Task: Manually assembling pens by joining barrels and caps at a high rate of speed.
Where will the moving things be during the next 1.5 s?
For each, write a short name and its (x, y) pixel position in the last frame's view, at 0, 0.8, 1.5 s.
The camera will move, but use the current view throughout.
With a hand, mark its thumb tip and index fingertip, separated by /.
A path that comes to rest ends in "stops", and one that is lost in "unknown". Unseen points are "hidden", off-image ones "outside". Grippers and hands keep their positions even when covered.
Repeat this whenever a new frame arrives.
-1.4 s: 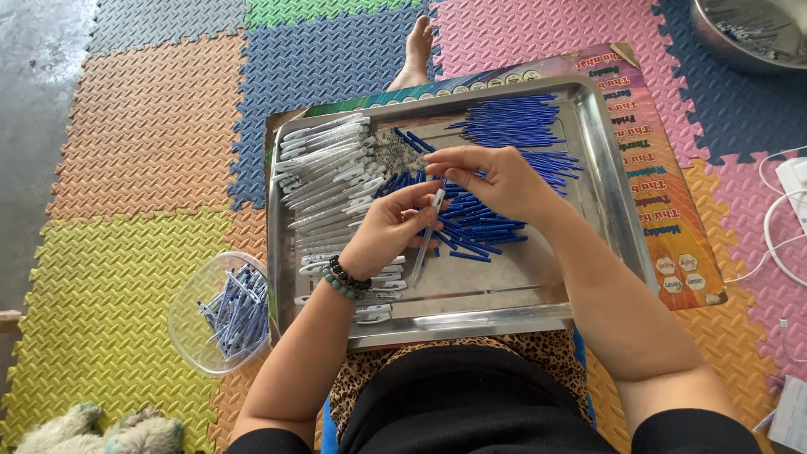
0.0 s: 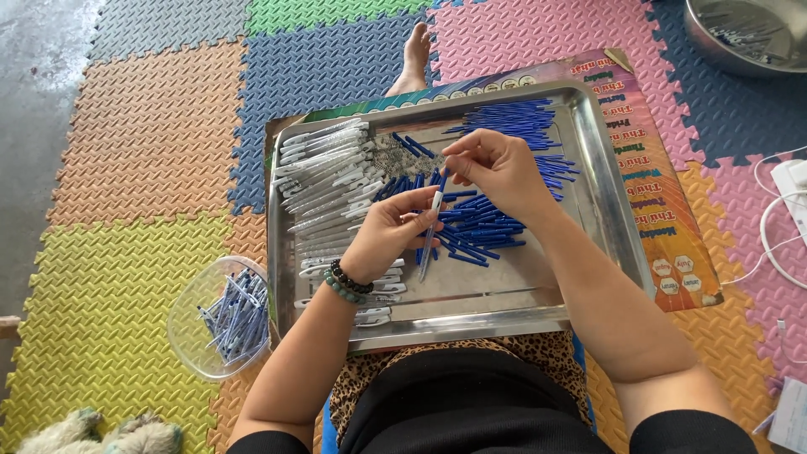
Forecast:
blue plastic pen plunger: (444, 179) (437, 184) (436, 194)
right hand: (449, 164)/(447, 152) (445, 169)/(440, 171) (436, 177)/(441, 179)

